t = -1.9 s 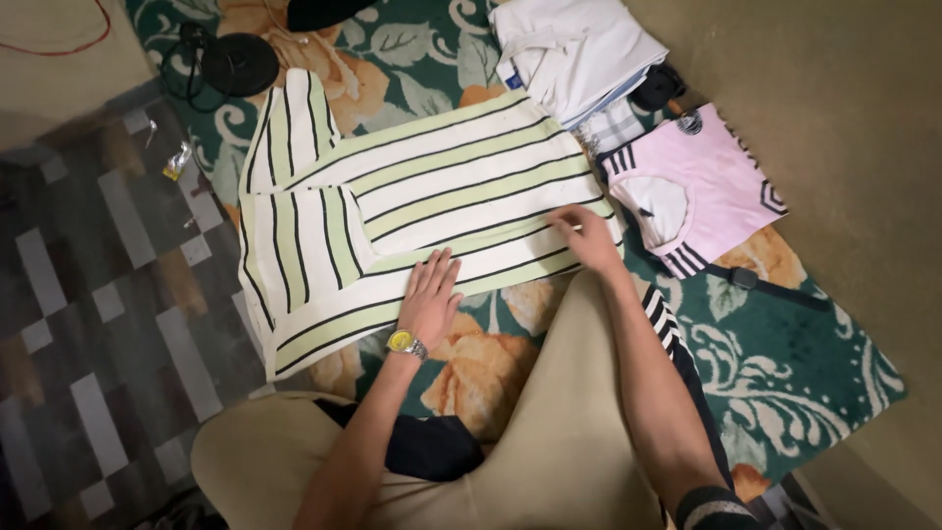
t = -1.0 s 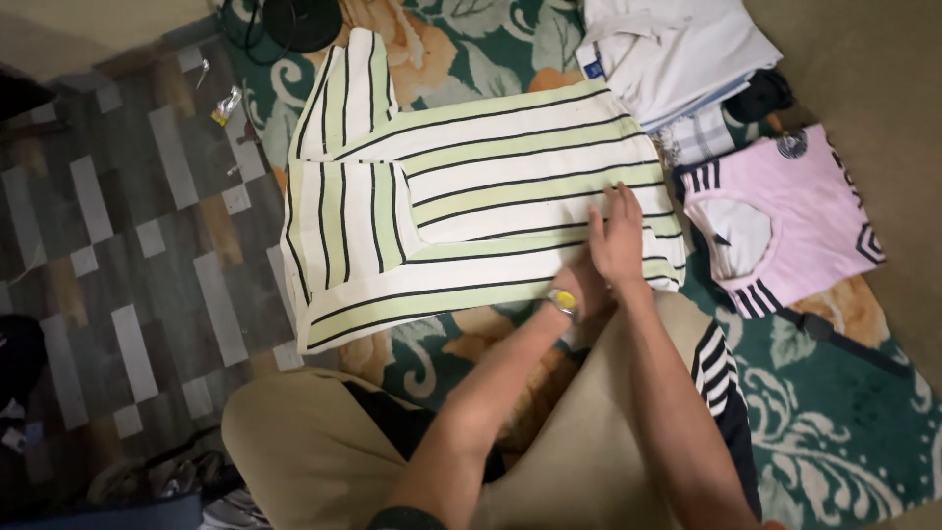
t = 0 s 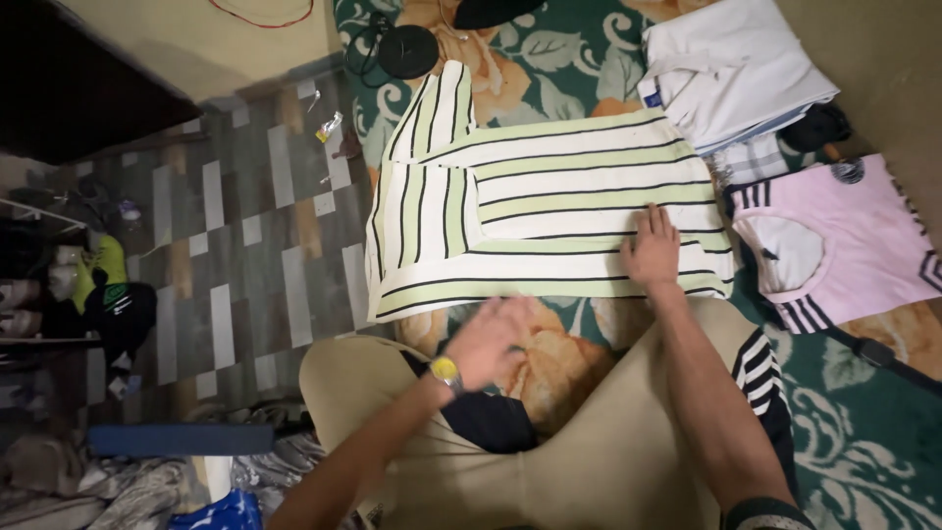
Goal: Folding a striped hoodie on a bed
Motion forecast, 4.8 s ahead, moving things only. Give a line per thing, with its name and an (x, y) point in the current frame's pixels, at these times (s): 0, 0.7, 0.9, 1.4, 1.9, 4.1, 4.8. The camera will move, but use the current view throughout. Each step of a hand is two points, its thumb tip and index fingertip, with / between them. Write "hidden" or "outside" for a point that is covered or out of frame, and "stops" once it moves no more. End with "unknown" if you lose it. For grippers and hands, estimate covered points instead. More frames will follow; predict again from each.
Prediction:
left hand: (529, 354)/(539, 309) (666, 322)/(675, 288) (708, 290)/(728, 284) (641, 310)/(648, 282) (393, 265)/(362, 266) (460, 250)/(453, 217) (461, 250)/(455, 216)
right hand: (627, 241)/(638, 214) (701, 250)/(714, 228) (719, 250)/(725, 230) (667, 235)/(669, 229) (629, 259)/(635, 245) (548, 249)/(565, 214) (601, 243)/(649, 228)

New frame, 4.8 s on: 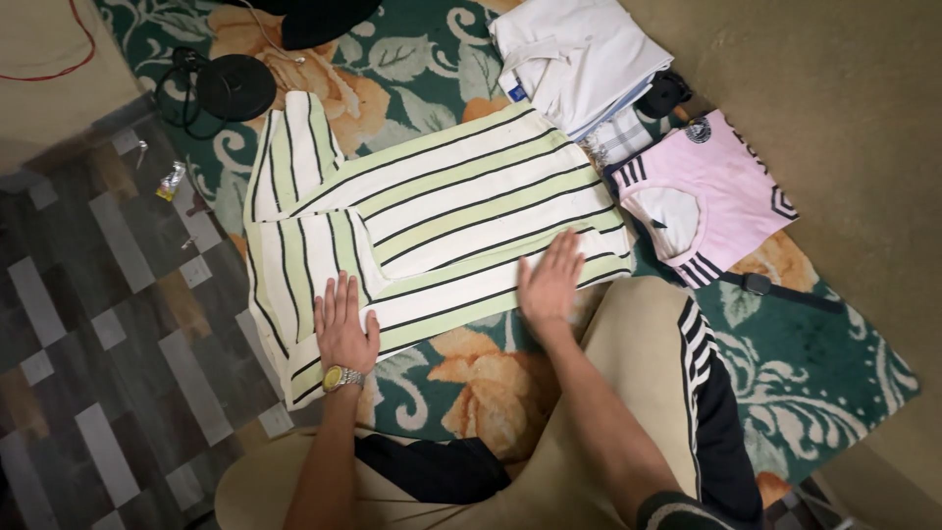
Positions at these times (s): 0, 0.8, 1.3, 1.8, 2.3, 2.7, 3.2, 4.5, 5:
green and white striped hoodie: (430, 236) (430, 236) (430, 236) (430, 236) (430, 236) (430, 236) (433, 234) (444, 244) (453, 266)
left hand: (372, 312)/(353, 277) (369, 318)/(351, 280) (346, 322)/(313, 296) (290, 333)/(271, 334) (366, 342)/(342, 307) (336, 400)/(325, 343) (312, 380)/(277, 353) (288, 418)/(276, 406) (303, 423)/(306, 425)
right hand: (514, 262)/(554, 234) (531, 236)/(582, 215) (543, 228)/(589, 211) (542, 223)/(587, 208) (510, 298)/(511, 292) (581, 281)/(573, 253) (615, 261)/(628, 266) (634, 264)/(642, 258) (657, 289)/(653, 286)

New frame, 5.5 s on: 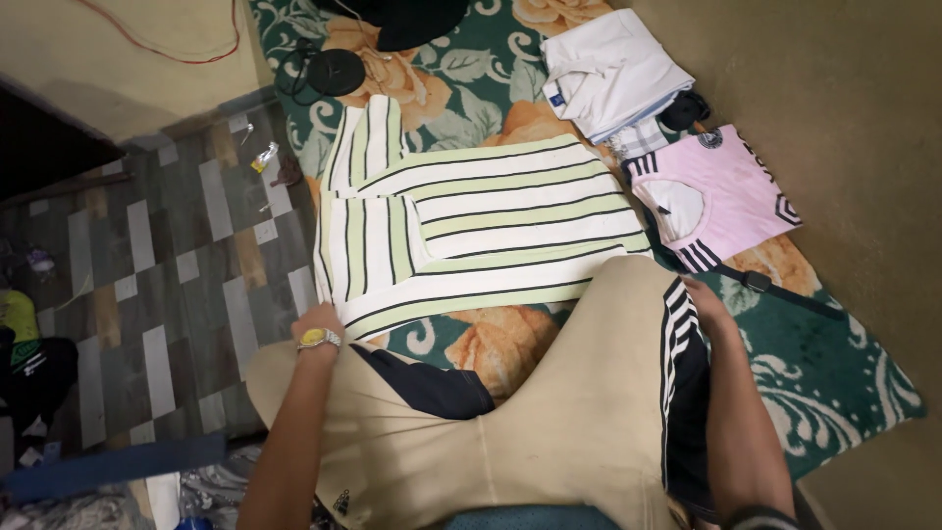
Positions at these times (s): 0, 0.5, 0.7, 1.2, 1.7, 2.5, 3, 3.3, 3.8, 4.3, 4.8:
left hand: (329, 318)/(331, 324) (362, 274)/(361, 269) (396, 245)/(396, 212) (380, 186)/(362, 153) (349, 174)/(324, 165) (338, 165)/(323, 167) (334, 167)/(322, 169) (333, 166)/(323, 169) (326, 157)/(321, 156) (349, 153)/(325, 156) (298, 149)/(304, 157)
right hand: (664, 274)/(662, 278) (615, 215)/(609, 214) (533, 213)/(535, 198) (517, 153)/(529, 134) (552, 136)/(551, 127) (557, 130)/(556, 127) (561, 128)/(568, 123) (556, 130)/(563, 123) (548, 115)/(563, 128) (545, 121)/(558, 126) (556, 124)/(564, 117)

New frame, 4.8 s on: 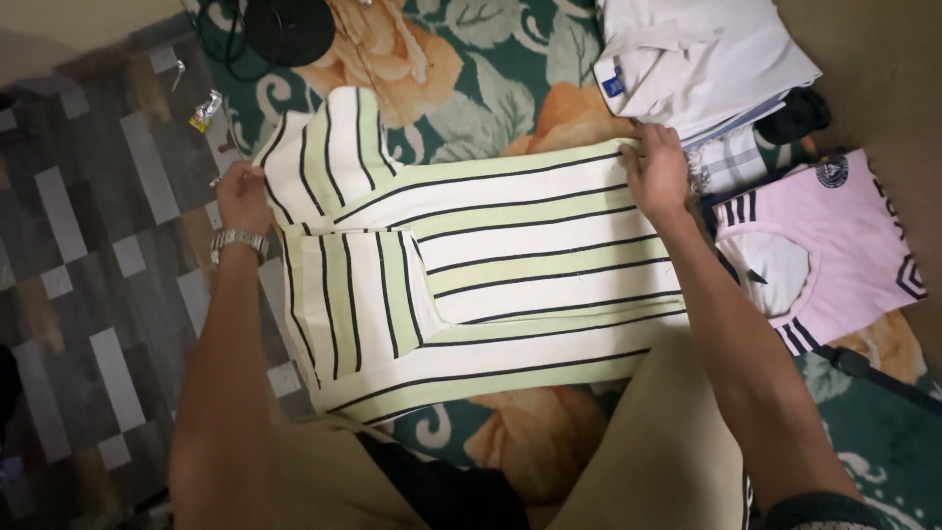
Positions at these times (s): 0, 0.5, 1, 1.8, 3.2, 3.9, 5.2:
green and white striped hoodie: (493, 269) (492, 318) (490, 323) (488, 316) (501, 320) (492, 322) (496, 310)
left hand: (252, 164)/(261, 175) (253, 309)/(251, 298) (281, 340)/(282, 335) (280, 290)/(254, 296) (303, 314)/(300, 323) (293, 294)/(298, 298) (302, 258)/(295, 255)
right hand: (623, 150)/(636, 140) (652, 248)/(655, 240) (658, 257)/(659, 251) (653, 269)/(656, 257) (453, 400)/(438, 379) (426, 299)/(416, 315) (421, 291)/(429, 283)

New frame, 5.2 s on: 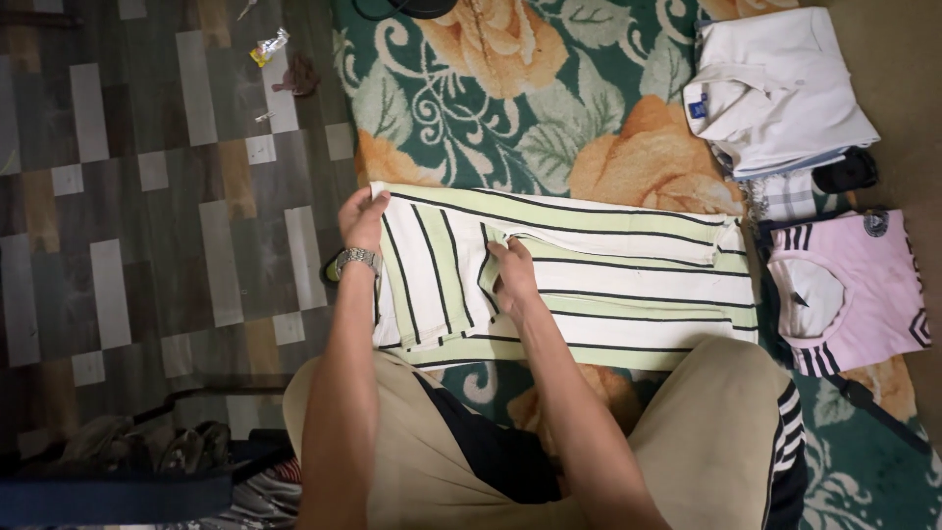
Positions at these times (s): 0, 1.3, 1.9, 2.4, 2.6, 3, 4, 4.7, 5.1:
left hand: (390, 190)/(379, 188) (387, 188)/(369, 185) (402, 204)/(375, 203) (422, 266)/(398, 271) (412, 256)/(403, 249) (414, 282)/(397, 269) (400, 300)/(380, 286) (424, 255)/(429, 232) (439, 216)/(420, 179)
right hand: (494, 247)/(497, 243) (718, 236)/(719, 243) (716, 238)/(736, 235) (590, 306)/(591, 297) (524, 334)/(530, 294) (501, 319)/(499, 315) (500, 315)/(501, 310) (478, 278)/(490, 242) (457, 254)/(481, 209)

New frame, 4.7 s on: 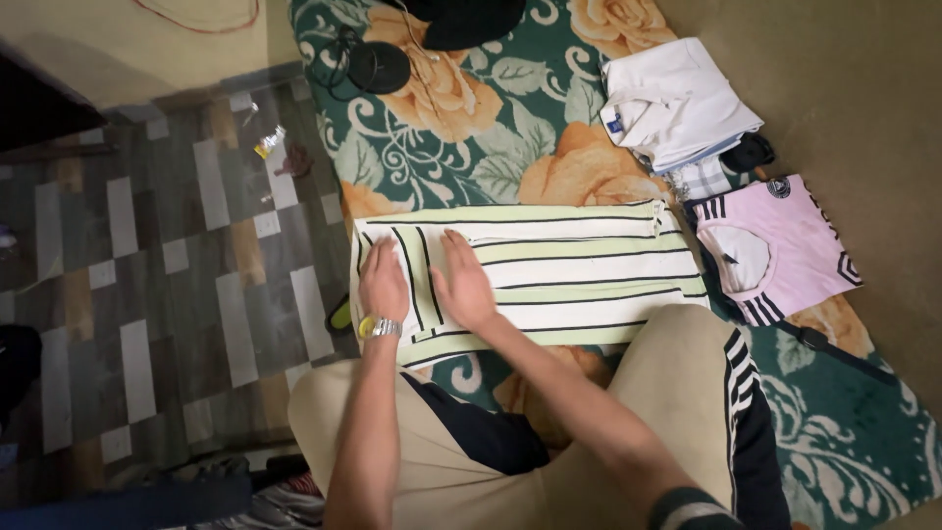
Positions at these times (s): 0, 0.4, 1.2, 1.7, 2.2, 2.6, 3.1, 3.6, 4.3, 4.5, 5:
left hand: (394, 264)/(396, 245) (406, 236)/(387, 209) (411, 237)/(395, 206) (412, 235)/(398, 205) (413, 234)/(400, 203) (413, 235)/(399, 205) (406, 239)/(400, 206) (407, 242)/(396, 207) stops
right hand: (436, 270)/(443, 243) (419, 257)/(435, 221) (629, 245)/(638, 216) (644, 200)/(659, 208) (653, 209)/(675, 197) (648, 238)/(666, 236) (655, 235)/(661, 236) (608, 235)/(609, 214) (651, 202)/(655, 188) (575, 211)/(586, 183) (616, 190)/(648, 176)

